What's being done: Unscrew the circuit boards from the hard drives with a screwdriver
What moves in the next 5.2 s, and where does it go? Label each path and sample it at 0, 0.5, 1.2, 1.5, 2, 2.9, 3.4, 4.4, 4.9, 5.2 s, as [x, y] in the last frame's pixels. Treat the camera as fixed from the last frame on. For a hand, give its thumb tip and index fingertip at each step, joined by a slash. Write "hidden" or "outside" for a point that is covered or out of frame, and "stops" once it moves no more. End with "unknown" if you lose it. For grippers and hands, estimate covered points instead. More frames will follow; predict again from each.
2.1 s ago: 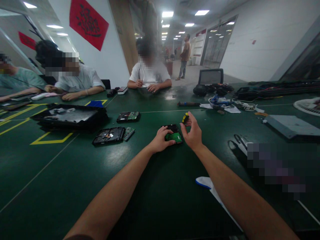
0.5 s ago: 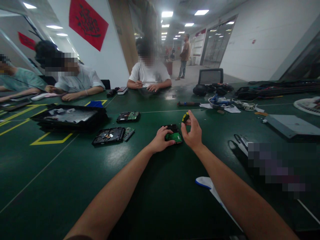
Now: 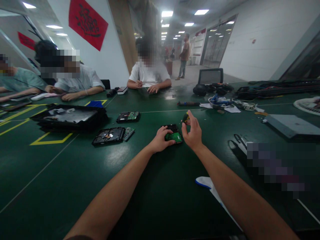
right hand: [184, 124]/[188, 110] [183, 124]/[189, 110] [183, 124]/[189, 110] [184, 124]/[189, 110] [183, 123]/[189, 111] [184, 124]/[190, 111] [185, 125]/[190, 110] [183, 124]/[189, 111] [184, 121]/[186, 109] [186, 116]/[185, 110]

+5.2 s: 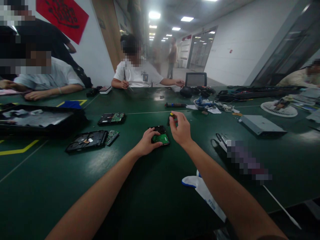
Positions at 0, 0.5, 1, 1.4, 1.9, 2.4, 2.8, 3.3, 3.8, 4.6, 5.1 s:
right hand: [171, 118]/[170, 112] [170, 114]/[170, 111] [168, 109]/[167, 109] [170, 111]/[169, 110] [167, 112]/[166, 111] [167, 112]/[166, 111] [171, 112]/[169, 113] [169, 112]/[167, 111] [168, 113]/[166, 114] [166, 115]/[168, 113] [170, 114]/[170, 112]

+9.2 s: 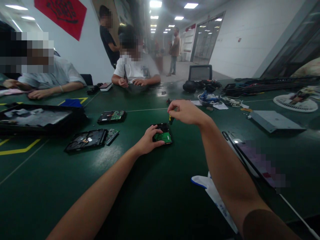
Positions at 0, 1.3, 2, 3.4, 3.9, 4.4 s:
right hand: [170, 112]/[169, 113] [171, 112]/[171, 112] [173, 112]/[172, 111] [166, 110]/[170, 108] [168, 109]/[171, 108] [169, 110]/[167, 107]

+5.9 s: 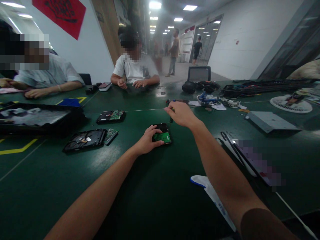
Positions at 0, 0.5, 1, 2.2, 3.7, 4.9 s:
right hand: [166, 109]/[168, 112] [168, 117]/[166, 115] [170, 117]/[168, 116] [170, 118]/[169, 115] [167, 116]/[167, 113] [168, 108]/[167, 113]

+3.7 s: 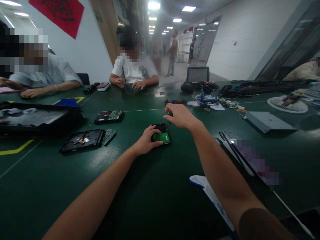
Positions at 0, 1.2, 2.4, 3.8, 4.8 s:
right hand: [166, 116]/[166, 113] [167, 108]/[166, 113] [163, 110]/[167, 113] [165, 106]/[165, 112] [167, 117]/[166, 111]

